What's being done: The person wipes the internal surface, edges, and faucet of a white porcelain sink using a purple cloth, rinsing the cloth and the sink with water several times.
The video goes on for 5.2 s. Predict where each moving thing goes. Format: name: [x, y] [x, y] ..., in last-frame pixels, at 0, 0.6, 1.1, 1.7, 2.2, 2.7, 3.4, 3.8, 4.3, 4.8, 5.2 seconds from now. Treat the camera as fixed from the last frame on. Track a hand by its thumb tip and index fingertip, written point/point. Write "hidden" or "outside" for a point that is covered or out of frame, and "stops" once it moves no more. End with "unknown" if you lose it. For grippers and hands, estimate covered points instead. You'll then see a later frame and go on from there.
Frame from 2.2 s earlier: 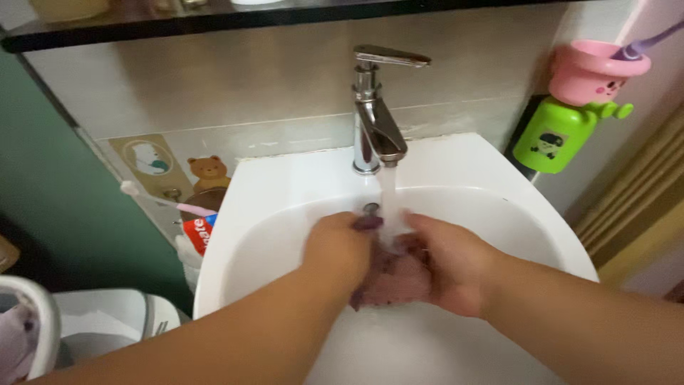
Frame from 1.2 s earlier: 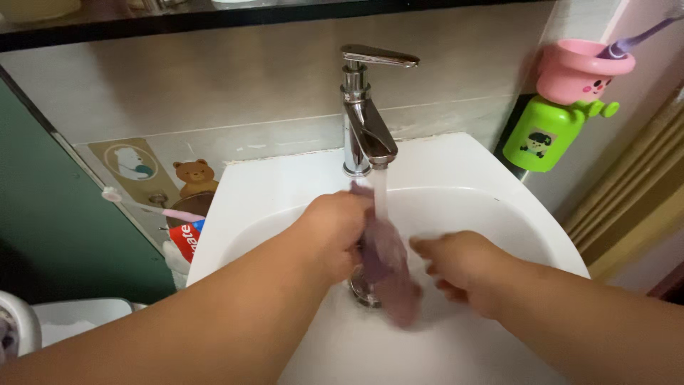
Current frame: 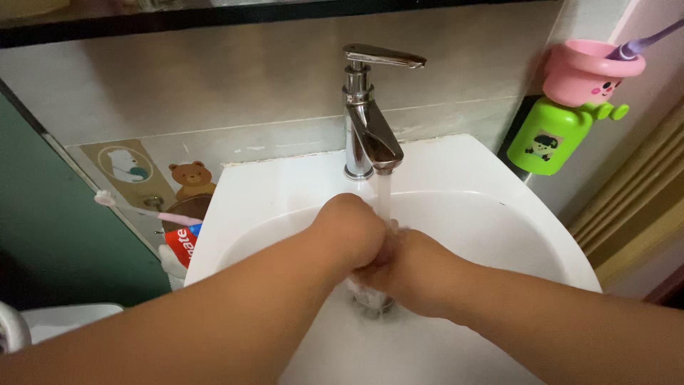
purple cloth: [383, 255] [390, 260] [379, 267] [341, 267] [257, 355] [378, 383] outside [437, 368] [359, 377] [486, 383] [508, 351]
left hand: [398, 216]/[400, 230] [368, 195]/[379, 207] [342, 207]/[352, 216] [278, 224]/[289, 222] [202, 266]/[218, 264] [335, 348]/[344, 338] [372, 334]/[382, 328] [407, 332]/[420, 320] [398, 378]/[371, 355] outside/[468, 384] [532, 364]/[505, 355]
right hand: [354, 276]/[366, 271] [381, 251]/[384, 263] [409, 233]/[414, 245] [348, 225]/[365, 250] [210, 271]/[218, 310] outside/[365, 382] outside outside [492, 339]/[495, 341] [499, 278]/[473, 279] [547, 250]/[509, 235]

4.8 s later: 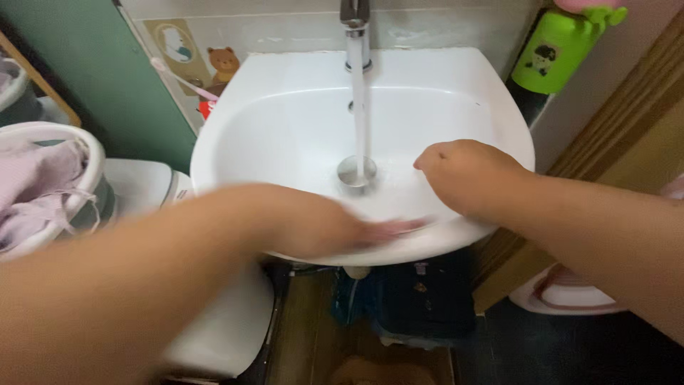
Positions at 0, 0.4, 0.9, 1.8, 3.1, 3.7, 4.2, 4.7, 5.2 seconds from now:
purple cloth: [393, 229] [419, 210] [416, 111] [327, 157] [359, 100] [353, 171] [348, 230] [389, 236] [244, 143]
left hand: [390, 233]/[386, 236] [425, 209]/[424, 222] [432, 162]/[434, 106] [343, 169]/[324, 156] [351, 89]/[346, 101] [311, 178]/[306, 181] [339, 234]/[340, 236] [379, 233]/[375, 245] [238, 177]/[244, 131]
right hand: [435, 162]/[421, 170] [466, 124]/[444, 116] [466, 133]/[470, 98] [410, 205]/[415, 197] [408, 183]/[406, 185] [414, 201]/[422, 209] [402, 209]/[404, 197] [385, 225]/[387, 218] [395, 222]/[400, 226]

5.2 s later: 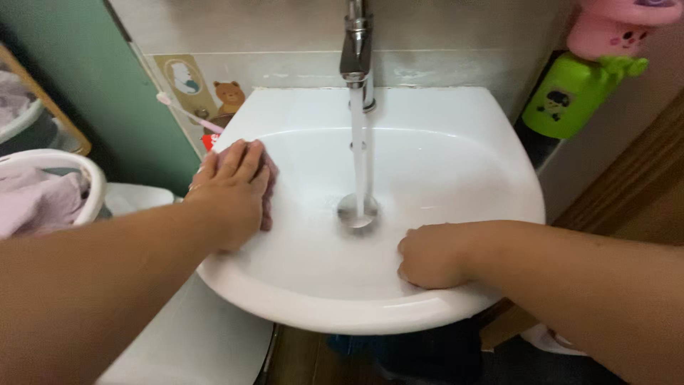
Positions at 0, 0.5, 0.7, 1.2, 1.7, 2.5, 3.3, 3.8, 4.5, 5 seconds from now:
purple cloth: [265, 180] [364, 283] [353, 278] [328, 266] [303, 254] [343, 215] [369, 227] [366, 234] [351, 254] [385, 234]
left hand: [256, 213]/[265, 168] [335, 297]/[372, 292] [440, 286]/[453, 287] [429, 288]/[423, 293] [370, 284]/[384, 269] [343, 228]/[337, 235] [375, 249]/[385, 219] [372, 266]/[383, 232] [370, 266]/[362, 238] [381, 259]/[387, 238]
right hand: [414, 276]/[419, 277] [396, 257]/[399, 252] [398, 222]/[397, 236] [409, 197]/[401, 208] [430, 177]/[413, 195] [413, 215]/[416, 223] [418, 231]/[421, 239] [417, 235]/[424, 243] [416, 227]/[420, 237] [414, 224]/[415, 232]

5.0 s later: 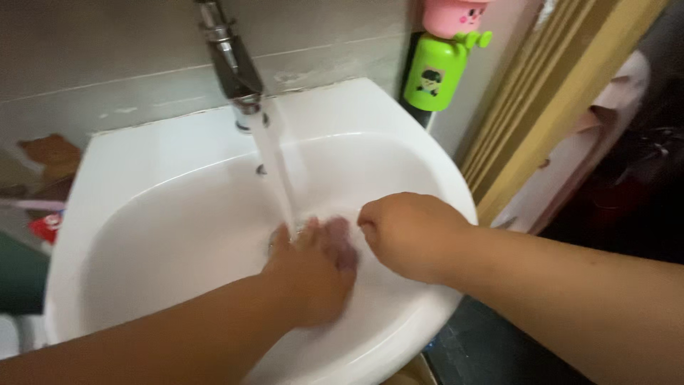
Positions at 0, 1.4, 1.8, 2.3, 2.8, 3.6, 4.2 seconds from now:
purple cloth: [337, 244] [414, 286] [250, 336] [396, 329] [424, 304] [403, 273] [367, 193]
left hand: [344, 272]/[339, 247] [415, 280]/[408, 285] [317, 356]/[305, 359] [404, 338]/[396, 371] [442, 331]/[422, 335] [287, 282]/[299, 267] [287, 279]/[290, 268]
right hand: [368, 227]/[369, 233] [376, 193]/[367, 204] [377, 223]/[374, 229] [377, 196]/[366, 207] [373, 211]/[369, 221] [412, 285]/[397, 286] [377, 256]/[355, 222]

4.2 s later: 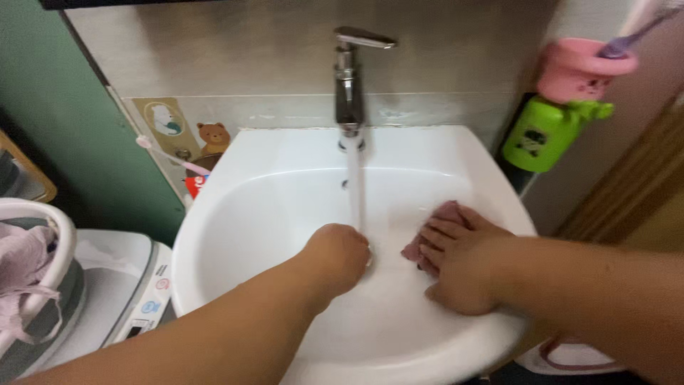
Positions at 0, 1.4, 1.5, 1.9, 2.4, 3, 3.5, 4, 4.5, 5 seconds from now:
purple cloth: [436, 230] [422, 240] [424, 269] [422, 245] [332, 287] [366, 291] [367, 283] [302, 212] [382, 183] [349, 167]
left hand: [342, 282]/[347, 275] [320, 280]/[333, 269] [322, 279]/[334, 269] [317, 274]/[335, 263] [337, 264]/[339, 267] [359, 326]/[376, 315] [383, 324]/[376, 293] [309, 284]/[312, 232] [398, 248]/[408, 188] [368, 206]/[364, 174]
right hand: [429, 291]/[418, 254] [432, 297]/[430, 266] [416, 315]/[418, 283] [410, 324]/[413, 295] [355, 262]/[350, 270] [413, 292]/[401, 299] [408, 282]/[402, 280] [418, 296]/[411, 291] [413, 280]/[407, 278] [403, 236]/[392, 222]

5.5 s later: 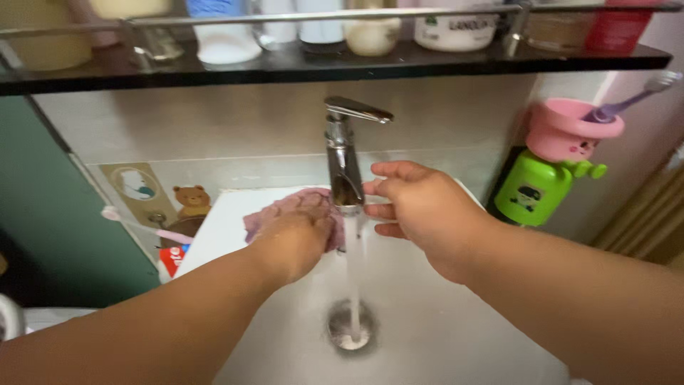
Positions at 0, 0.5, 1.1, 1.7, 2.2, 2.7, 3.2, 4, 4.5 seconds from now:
purple cloth: [297, 214] [303, 214] [310, 211] [264, 200] [247, 254] [430, 365] [314, 381] outside outside
chrome faucet lever: [358, 110] [363, 109] [348, 114] [334, 116] stops
left hand: [320, 229]/[319, 222] [323, 244]/[327, 240] [321, 238]/[331, 231] [294, 215]/[287, 193] [293, 315]/[284, 248] outside/[460, 376] outside/[354, 379] [456, 374]/[450, 364] [358, 333]/[369, 324]
right hand: [379, 180]/[371, 174] [369, 138]/[356, 142] [338, 167]/[343, 160] [378, 235]/[382, 205] [401, 288]/[400, 257] [403, 297]/[401, 294] [417, 281]/[411, 286] [406, 316]/[386, 324] outside

